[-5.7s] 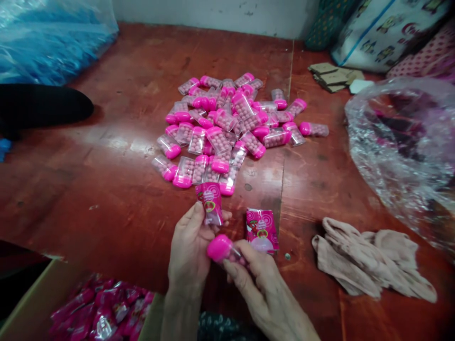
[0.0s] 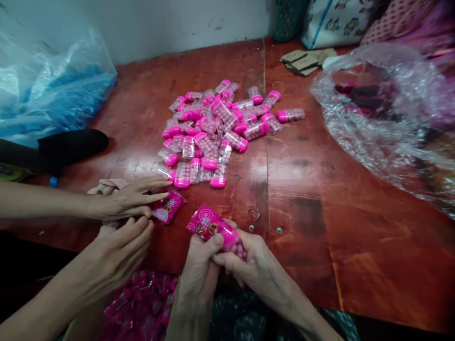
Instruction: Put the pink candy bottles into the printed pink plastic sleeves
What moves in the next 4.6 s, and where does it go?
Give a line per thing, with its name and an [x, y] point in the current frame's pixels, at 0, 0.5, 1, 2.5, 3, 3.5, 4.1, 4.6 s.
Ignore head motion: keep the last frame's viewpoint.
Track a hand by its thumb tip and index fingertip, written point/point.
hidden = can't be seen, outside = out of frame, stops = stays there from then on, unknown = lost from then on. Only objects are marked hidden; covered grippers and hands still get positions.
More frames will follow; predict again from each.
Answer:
pink-capped candy bottle: [232, 242] [235, 239] [235, 220] [184, 237] hidden hidden hidden hidden
printed pink plastic sleeve: hidden [218, 224] [221, 207] [175, 231] hidden hidden hidden hidden
crumpled pale pink cloth: [108, 197] [108, 197] [108, 197] [108, 197] [108, 197] [108, 197] [100, 214] [113, 207]
right hand: [216, 256]/[222, 259] [222, 248]/[221, 250] [233, 232]/[230, 234] [193, 247]/[198, 270] [216, 233]/[215, 241] [333, 205]/[330, 204] [131, 236]/[130, 234] [111, 233]/[118, 228]

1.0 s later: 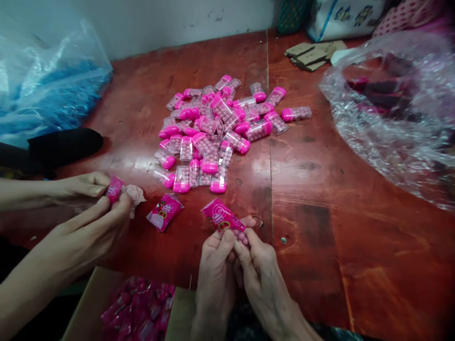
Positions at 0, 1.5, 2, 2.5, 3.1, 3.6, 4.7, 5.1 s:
pink-capped candy bottle: [237, 230] [181, 249] hidden hidden hidden hidden hidden hidden
printed pink plastic sleeve: [221, 216] [171, 242] hidden hidden hidden hidden hidden hidden
stack of printed pink sleeves: [165, 212] [165, 212] [165, 212] [165, 212] [165, 212] [165, 212] [148, 227] [143, 224]
crumpled pale pink cloth: [134, 196] [134, 196] [134, 196] [134, 196] [95, 224] [107, 214] [47, 237] [47, 237]
left hand: [232, 233]/[243, 224] [175, 254]/[194, 247] [174, 270]/[177, 259] [197, 237]/[194, 231] [110, 242]/[115, 250] [110, 251]/[114, 249] [148, 224]/[131, 206] [148, 221]/[145, 219]
right hand: [235, 244]/[231, 246] [190, 261]/[197, 286] [216, 244]/[215, 252] [345, 215]/[341, 213] [125, 246]/[124, 243] [104, 241]/[113, 235] [165, 210]/[161, 208] [160, 219]/[164, 220]

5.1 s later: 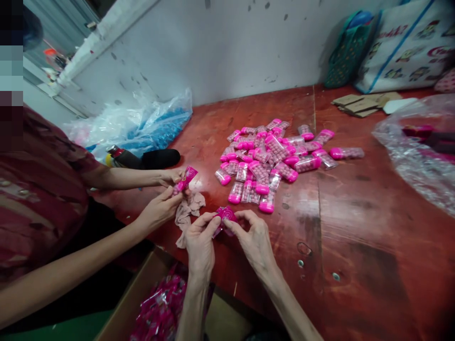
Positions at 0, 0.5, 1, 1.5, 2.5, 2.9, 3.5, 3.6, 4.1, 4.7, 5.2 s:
printed pink plastic sleeve: [225, 217] [226, 222] [232, 222] [230, 224] [240, 232] [240, 233] [242, 235] [243, 231] [241, 234] [228, 222] [237, 228]
left hand: [220, 218]/[218, 217] [228, 223]/[224, 222] [229, 221]/[225, 222] [231, 223]/[222, 220] [235, 230]/[234, 226] [235, 230]/[233, 227] [233, 231]/[234, 234] [236, 232]/[237, 236] [238, 232]/[241, 236] [218, 226]/[220, 228] [229, 231]/[230, 234]
right hand: [229, 219]/[230, 221] [231, 235]/[234, 233] [234, 233]/[242, 237] [242, 227]/[239, 242] [244, 227]/[246, 234] [247, 225]/[249, 245] [244, 226]/[246, 230] [245, 225]/[247, 228] [248, 224]/[244, 235] [268, 202]/[255, 189] [237, 227]/[241, 235]

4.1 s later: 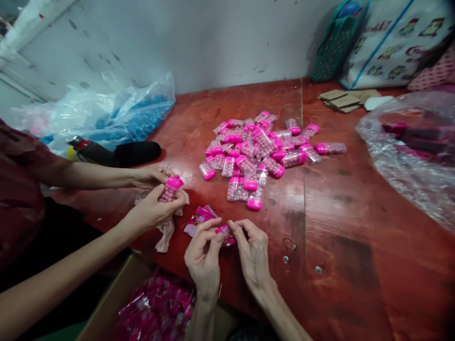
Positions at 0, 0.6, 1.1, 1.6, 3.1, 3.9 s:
printed pink plastic sleeve: [225, 235] [211, 223] [220, 229] [226, 234] [206, 238] [217, 232]
pink-capped candy bottle: [255, 198] [250, 203] [255, 207] [255, 207] [254, 209] [248, 228]
left hand: [221, 233]/[224, 238] [200, 227]/[202, 229] [211, 233]/[212, 236] [218, 235]/[218, 239] [194, 230]/[196, 228] [207, 227]/[208, 227]
right hand: [232, 224]/[228, 235] [253, 200]/[240, 186] [219, 228]/[224, 236] [227, 234]/[227, 234] [261, 212]/[246, 204] [245, 234]/[250, 223]

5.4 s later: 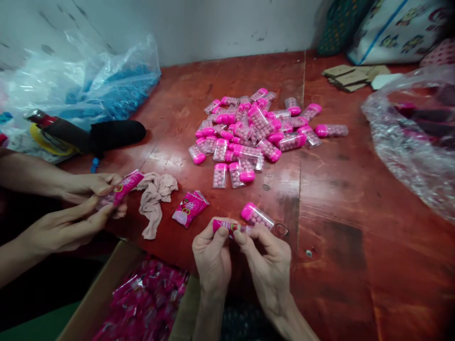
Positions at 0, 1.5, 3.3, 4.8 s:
printed pink plastic sleeve: [229, 227] [228, 206] [234, 208] hidden
pink-capped candy bottle: [257, 217] [254, 232] [243, 229] hidden
left hand: [226, 224]/[228, 223] [231, 214]/[247, 213] [107, 174]/[114, 166] [170, 271]/[171, 261]
right hand: [246, 232]/[244, 246] [252, 240]/[251, 234] [253, 247]/[247, 223] [221, 205]/[222, 205]

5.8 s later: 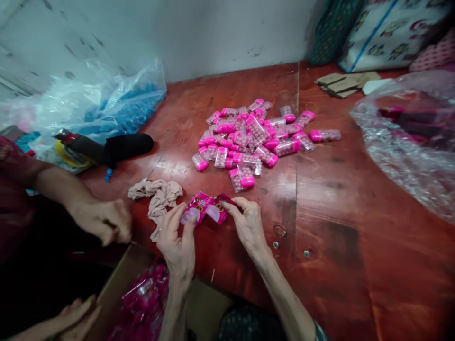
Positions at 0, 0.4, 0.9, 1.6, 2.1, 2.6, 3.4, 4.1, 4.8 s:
printed pink plastic sleeve: [219, 208] [225, 213] [227, 214] [221, 213] [228, 217] [227, 217] [226, 220] [229, 225] [219, 230]
pink-capped candy bottle: [246, 177] [246, 177] [246, 177] [247, 176] [242, 205] [243, 206] [244, 208] [244, 208] [239, 229]
left hand: [195, 216]/[190, 204] [224, 209]/[221, 212] unknown
right hand: [225, 203]/[220, 208] [223, 221]/[224, 224] [233, 220]/[233, 224] [254, 188]/[245, 185] [252, 206]/[240, 194] unknown

